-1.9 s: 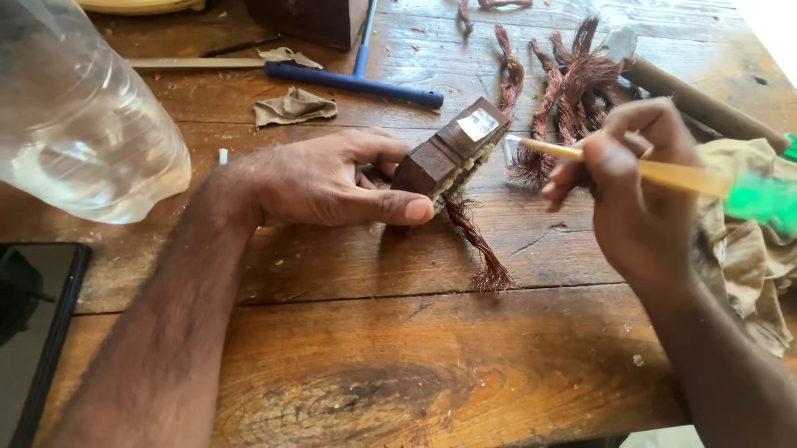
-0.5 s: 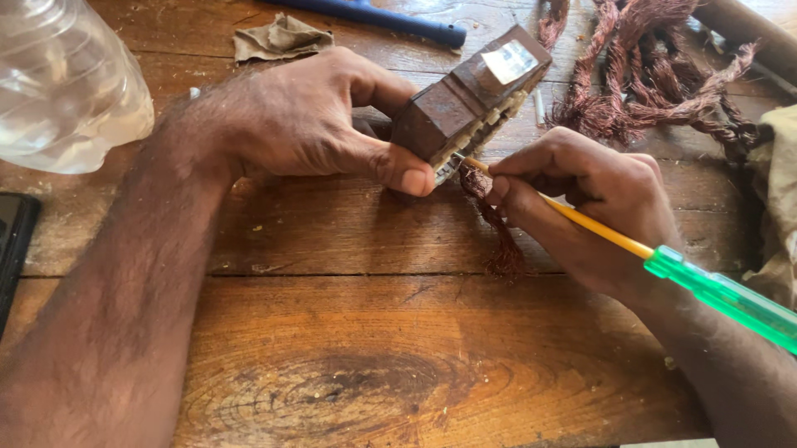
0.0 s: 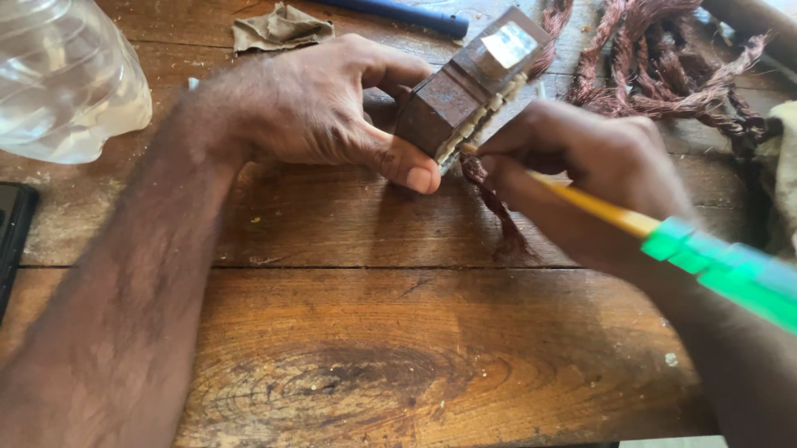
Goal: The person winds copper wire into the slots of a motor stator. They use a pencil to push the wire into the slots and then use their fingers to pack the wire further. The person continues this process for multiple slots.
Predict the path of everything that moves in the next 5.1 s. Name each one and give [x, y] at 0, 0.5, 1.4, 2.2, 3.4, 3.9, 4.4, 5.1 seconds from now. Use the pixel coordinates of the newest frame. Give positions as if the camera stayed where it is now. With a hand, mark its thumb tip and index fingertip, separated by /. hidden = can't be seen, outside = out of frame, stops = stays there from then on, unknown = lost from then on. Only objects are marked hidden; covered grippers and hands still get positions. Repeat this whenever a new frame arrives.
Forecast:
rusty brown motor stator with copper wire tail: [471, 95] [468, 92] [474, 94] [463, 103] [457, 98] [451, 95] [453, 102] [456, 92]
screwdriver with green handle and yellow shaft: [648, 229] [654, 255] [636, 244] [606, 273] [471, 202] [456, 197] [458, 203] [482, 182]
left hand: [422, 194]/[451, 109] [427, 193]/[451, 100] [422, 191]/[453, 95] [407, 126]/[435, 89] [415, 144]/[444, 101] [425, 151]/[436, 105] [414, 144]/[434, 105] [424, 135]/[424, 106]
right hand: [498, 166]/[500, 157] [506, 175]/[504, 155] [491, 163]/[491, 150] [499, 195]/[504, 173] [470, 207]/[457, 131] [462, 206]/[447, 138] [473, 214]/[466, 168] [485, 181]/[480, 154]

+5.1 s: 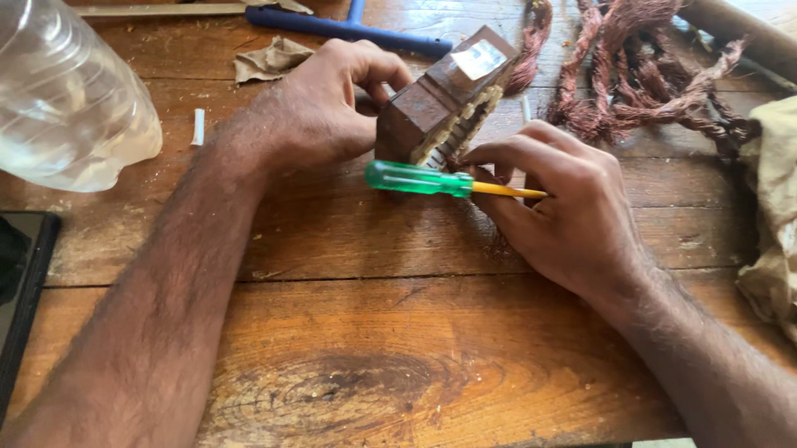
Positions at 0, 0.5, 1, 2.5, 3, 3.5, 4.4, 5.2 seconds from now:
rusty brown motor stator with copper wire tail: [445, 102] [444, 104] [440, 99] [425, 115] stops
screwdriver with green handle and yellow shaft: [473, 187] [471, 184] [464, 178] [475, 232] [463, 227] [462, 230] [459, 228] [457, 225]
left hand: [416, 144]/[415, 118] [427, 146]/[436, 114] [423, 158]/[449, 126] [411, 154]/[419, 122] [405, 145]/[403, 122] [407, 146]/[417, 114] [393, 144]/[403, 113] [404, 133]/[401, 113]
right hand: [477, 186]/[470, 160] [470, 181]/[477, 156] [466, 159]/[482, 158] [459, 221]/[452, 186] [449, 215]/[439, 162] [446, 210]/[439, 159] [438, 214]/[430, 158] [438, 212]/[432, 159]

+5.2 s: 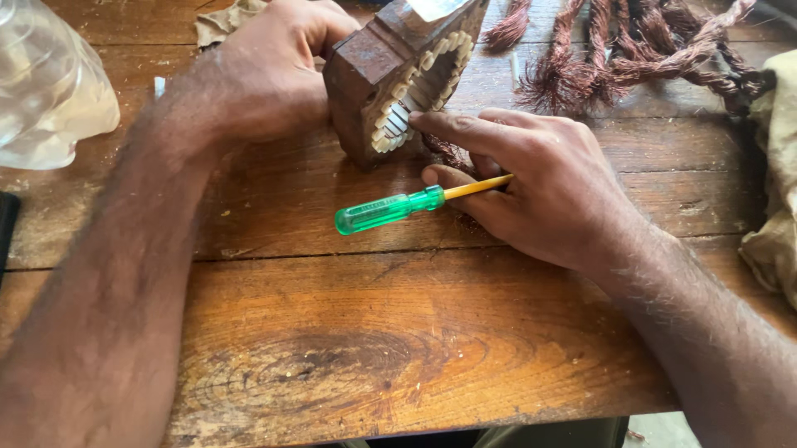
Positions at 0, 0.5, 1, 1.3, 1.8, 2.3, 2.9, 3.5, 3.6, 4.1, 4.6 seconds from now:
rusty brown motor stator with copper wire tail: [405, 72] [406, 73] [405, 70] [404, 71] [402, 72] [403, 68] [404, 48] [405, 59] [403, 62] [392, 72] [389, 73]
screwdriver with green handle and yellow shaft: [445, 194] [445, 194] [445, 195] [444, 195] [456, 194] [496, 165] [437, 133] [436, 144] [440, 146] [434, 186] [433, 185]
left hand: [386, 96]/[383, 76] [406, 101]/[407, 89] [384, 98]/[382, 79] [387, 102]/[384, 86] [388, 92]/[383, 58] outside/[396, 47] [390, 94]/[410, 72] [379, 118]/[397, 72] [379, 112]/[392, 73] [355, 111]/[384, 81] [363, 108]/[385, 67]
right hand: [423, 181]/[415, 123] [426, 181]/[413, 119] [426, 176]/[422, 126] [425, 180]/[424, 124] [467, 188]/[434, 122] [482, 156]/[469, 120] [428, 117]/[435, 97] [424, 140]/[415, 110] [439, 148]/[433, 120] [450, 173]/[428, 143] [433, 158]/[413, 113]

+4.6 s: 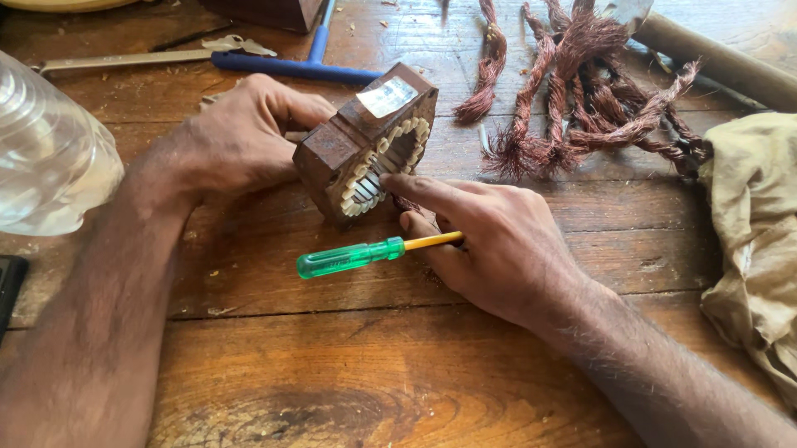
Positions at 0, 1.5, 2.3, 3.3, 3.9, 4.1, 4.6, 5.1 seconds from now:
rusty brown motor stator with copper wire tail: [367, 143] [365, 140] [365, 138] [369, 137] [380, 138] [378, 135] stops
screwdriver with green handle and yellow shaft: [405, 245] [409, 241] [407, 246] [408, 245] [642, 168] [552, 243] [563, 251] [543, 243]
left hand: [343, 174]/[364, 137] [335, 177]/[358, 151] [350, 175]/[359, 147] [329, 189]/[343, 177] [323, 239]/[332, 185] [343, 253]/[343, 191] [355, 238]/[356, 172] [357, 227]/[355, 174]
right hand: [404, 221]/[386, 181] [411, 232]/[389, 187] [402, 226]/[390, 181] [411, 229]/[404, 201] [548, 106]/[522, 127] [439, 187]/[440, 175] [443, 213]/[439, 192] [425, 197]/[425, 184]

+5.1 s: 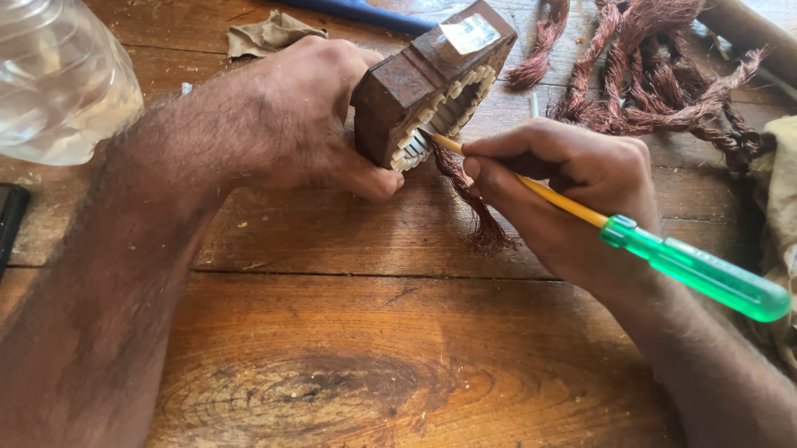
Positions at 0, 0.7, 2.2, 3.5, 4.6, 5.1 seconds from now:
screwdriver with green handle and yellow shaft: [601, 223] [569, 236] [571, 243] [561, 249] [573, 235] [566, 230]
left hand: [397, 190]/[396, 133] [386, 189]/[387, 144] [374, 186]/[390, 123] [378, 182]/[386, 122] [434, 167]/[424, 97] [432, 165]/[419, 74]
right hand: [476, 164]/[477, 149] [466, 165]/[458, 143] [476, 149]/[468, 133] [468, 160]/[461, 142] [481, 143]/[479, 126] [472, 142]/[468, 135]

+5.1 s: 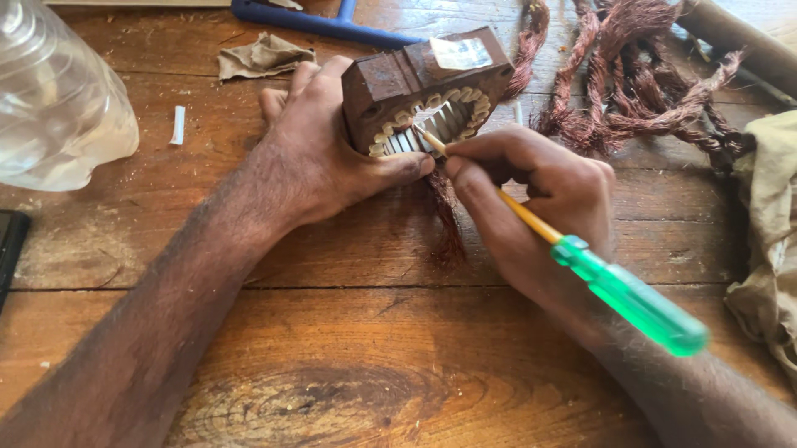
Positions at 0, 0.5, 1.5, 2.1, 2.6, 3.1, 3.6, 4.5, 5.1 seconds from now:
rusty brown motor stator with copper wire tail: [426, 96] [424, 95] [424, 96] [392, 103] [381, 110] [410, 103] [429, 95] [431, 98] [378, 107]
screwdriver with green handle and yellow shaft: [557, 240] [545, 251] [558, 240] [516, 248] [549, 258] [686, 99] [471, 185] [468, 202] [481, 185]
left hand: [425, 179]/[409, 91] [423, 176]/[404, 97] [424, 180]/[406, 99] [409, 178]/[403, 99] [397, 184]/[384, 123] [416, 187]/[392, 108] [421, 183]/[394, 108] [409, 181]/[404, 98] [372, 187]/[381, 122]
right hand: [461, 157]/[457, 150] [457, 170]/[452, 155] [459, 169]/[453, 157] [449, 179]/[448, 158] [469, 187]/[465, 178] [633, 82]/[582, 137] [454, 183]/[422, 117] [471, 200]/[446, 176] [460, 190]/[470, 146]

